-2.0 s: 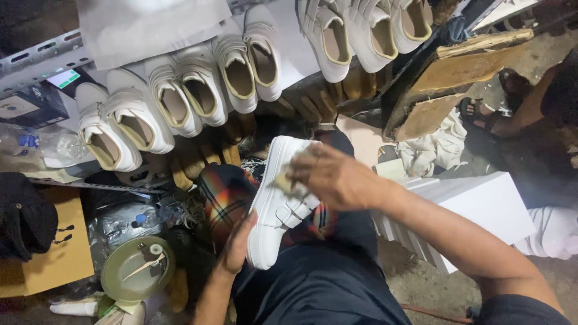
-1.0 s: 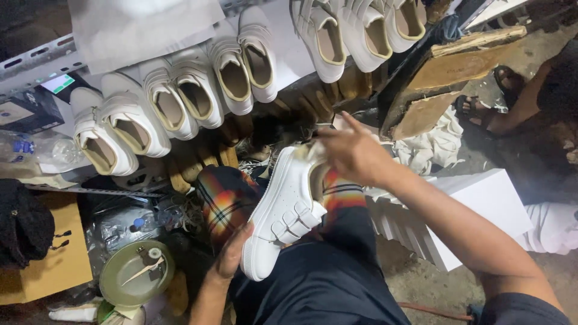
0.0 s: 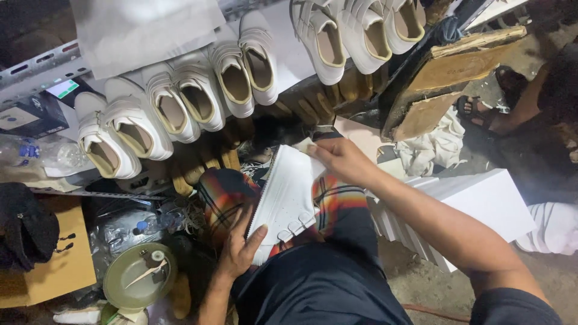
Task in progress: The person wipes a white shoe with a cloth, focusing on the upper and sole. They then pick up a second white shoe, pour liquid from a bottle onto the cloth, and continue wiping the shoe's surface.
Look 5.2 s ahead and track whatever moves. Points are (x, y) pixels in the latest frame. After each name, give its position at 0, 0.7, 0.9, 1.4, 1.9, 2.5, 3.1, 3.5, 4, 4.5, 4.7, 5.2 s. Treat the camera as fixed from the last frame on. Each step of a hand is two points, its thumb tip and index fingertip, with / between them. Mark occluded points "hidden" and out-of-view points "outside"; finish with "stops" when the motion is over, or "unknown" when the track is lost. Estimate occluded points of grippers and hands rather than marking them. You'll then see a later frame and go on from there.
white sneaker with velcro straps: (284, 200) (273, 210) (248, 213) (223, 192) (240, 184) (252, 188) (253, 156) (256, 185) (276, 193) (289, 207) (296, 202) (299, 201)
small beige cloth: (307, 147) (320, 160) (284, 132) (249, 207) (252, 135) (279, 139) (321, 172) (313, 213) (324, 210) hidden hidden hidden
left hand: (262, 229)/(252, 205) (243, 229)/(256, 212) (241, 224)/(253, 210) (228, 211)/(240, 197) (213, 199)/(226, 186) (209, 127)/(243, 112) (234, 170)/(253, 154) (294, 205)/(259, 184) (259, 225)/(265, 204) (230, 234)/(271, 210) (267, 235)/(303, 216) (274, 229)/(307, 216)
right hand: (309, 147)/(320, 166) (317, 142)/(320, 160) (300, 129)/(285, 132) (272, 223)/(252, 217) (260, 147)/(250, 132) (289, 149)/(279, 133) (326, 158)/(315, 146) (323, 212)/(311, 176) (333, 193)/(319, 180) (348, 179)/(319, 167) (324, 155)/(300, 158) (311, 155)/(294, 158)

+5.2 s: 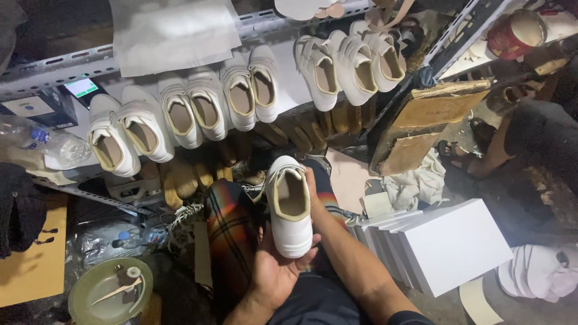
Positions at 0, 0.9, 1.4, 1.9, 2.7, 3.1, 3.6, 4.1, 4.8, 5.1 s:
white sneaker with velcro straps: (290, 204) (264, 186) (268, 191) (263, 191) (277, 178) (276, 178) (276, 186) (294, 187) (294, 117) (294, 78)
small beige cloth: hidden (288, 247) (279, 268) (283, 266) (317, 208) (317, 205) hidden hidden (361, 153) (358, 166)
left hand: (265, 225)/(297, 217) (215, 156)/(231, 153) (242, 144)/(264, 148) (228, 148)/(251, 149) (216, 171)/(244, 174) (214, 178)/(243, 180) (212, 182)/(233, 184) (237, 177)/(275, 179) (275, 146)/(289, 141) (285, 102)/(291, 102)
right hand: (304, 164)/(288, 166) (312, 227)/(313, 241) (296, 243)/(277, 242) (295, 242)/(285, 252) (334, 171)/(314, 180) (330, 162)/(314, 176) (327, 212)/(329, 186) (349, 180)/(337, 173) (368, 146)/(374, 140) (363, 159)/(365, 152)

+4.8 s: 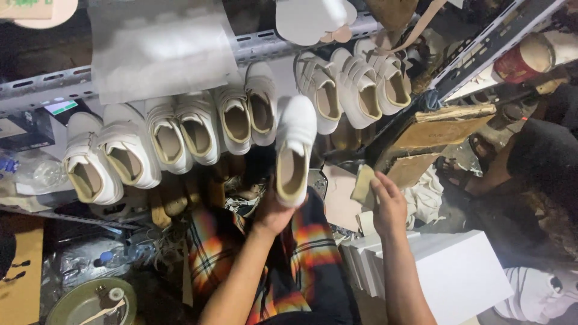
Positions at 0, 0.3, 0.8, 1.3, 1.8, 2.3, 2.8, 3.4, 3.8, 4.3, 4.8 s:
white sneaker with velcro straps: (294, 149) (296, 105) (297, 102) (298, 99) (298, 103) stops
white sneaker with velcro straps: (319, 91) (319, 91) (324, 93) (349, 138) (303, 195) (263, 236) (278, 261) (277, 285) (273, 268) (280, 279) (285, 279)
small beige cloth: (364, 186) (360, 199) (330, 144) (357, 195) (370, 249) hidden hidden (319, 223) (320, 218) (320, 212) (321, 207)
left hand: (273, 174)/(288, 168) (284, 127)/(291, 126) (285, 125)/(297, 123) (287, 118)/(292, 122) (224, 191)/(266, 171) (227, 252)/(218, 222) (234, 254)/(235, 234) (236, 271)/(230, 244) (236, 257)/(234, 241) (243, 263)/(244, 253) (240, 265)/(233, 241)
right hand: (373, 180)/(378, 172) (366, 193)/(368, 183) (327, 126)/(330, 119) (357, 181)/(361, 178) (359, 233)/(359, 225) (342, 212)/(348, 209) (294, 237)/(285, 242) (298, 207)/(315, 205) (307, 244)/(312, 239) (291, 252)/(293, 257) (319, 177)/(302, 175)

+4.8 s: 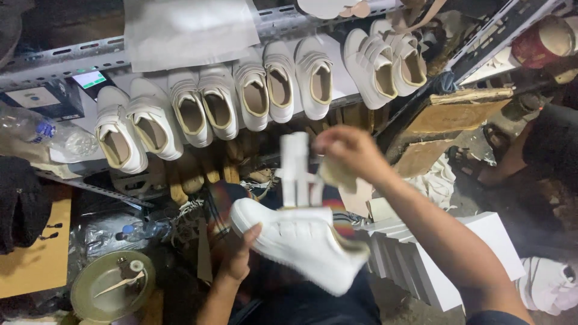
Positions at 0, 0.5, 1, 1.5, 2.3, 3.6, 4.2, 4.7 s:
white sneaker with velcro straps: (300, 242) (272, 217) (275, 216) (279, 202) (286, 213) (283, 232) stops
small beige cloth: (336, 172) (352, 210) (339, 193) (355, 188) (288, 212) (332, 188) (283, 192) (292, 181)
left hand: (257, 227)/(250, 208) (249, 231)/(239, 219) (240, 233)/(225, 213) (234, 221)/(247, 217) (266, 246)/(267, 237) (246, 205)/(242, 184) (146, 143)/(153, 143) (55, 118)/outside
right hand: (335, 144)/(319, 142) (361, 190)/(349, 186) (349, 189)/(347, 184) (371, 184)/(373, 182) (285, 225)/(277, 216) (350, 180)/(343, 174) (291, 190)/(291, 188) (300, 177)/(296, 171)

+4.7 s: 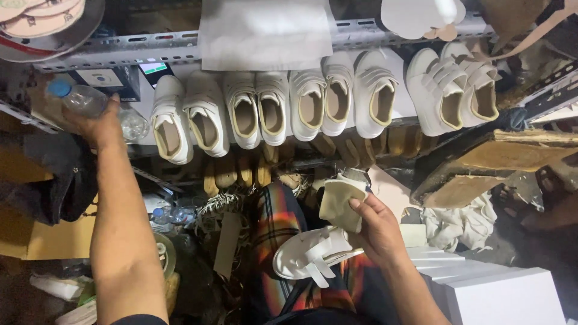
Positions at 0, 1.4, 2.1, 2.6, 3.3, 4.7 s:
small beige cloth: (342, 204) (296, 188) (294, 188) (291, 188) (296, 187) (376, 187)
clear plastic bottle with blue cap: (98, 108) (232, 159) (230, 160) (233, 165) (230, 157) (98, 112)
left hand: (115, 98)/(62, 104) (246, 164)/(267, 151) (239, 163)/(265, 152) (239, 182)/(247, 146) (249, 164)/(271, 155) (118, 106)/(68, 108)
right hand: (352, 202)/(348, 194) (307, 188)/(299, 181) (306, 190)/(299, 183) (306, 190)/(299, 183) (309, 188)/(302, 180) (390, 189)/(385, 181)

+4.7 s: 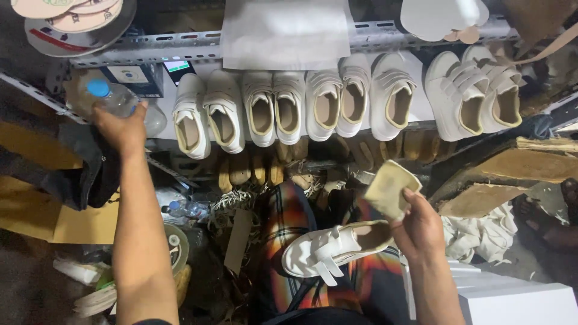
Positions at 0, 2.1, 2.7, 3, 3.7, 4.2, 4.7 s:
white sneaker with velcro straps: (334, 247) (341, 237) (350, 268) (354, 266) (341, 266) (348, 268) (344, 262)
small beige cloth: (391, 190) (426, 228) (397, 209) (390, 205) (429, 222) (368, 259) (383, 235)
clear plastic bottle with blue cap: (125, 107) (174, 131) stops
left hand: (144, 101)/(98, 102) (319, 203)/(315, 205) (313, 239)/(295, 238) (317, 283)/(322, 277) (355, 239)/(348, 245) (371, 224)/(363, 250) (352, 229)/(352, 235)
right hand: (405, 192)/(401, 184) (442, 234)/(436, 223) (410, 211)/(404, 202) (405, 208)/(399, 201) (437, 239)/(431, 237) (374, 281)/(363, 260) (400, 254)/(393, 234)

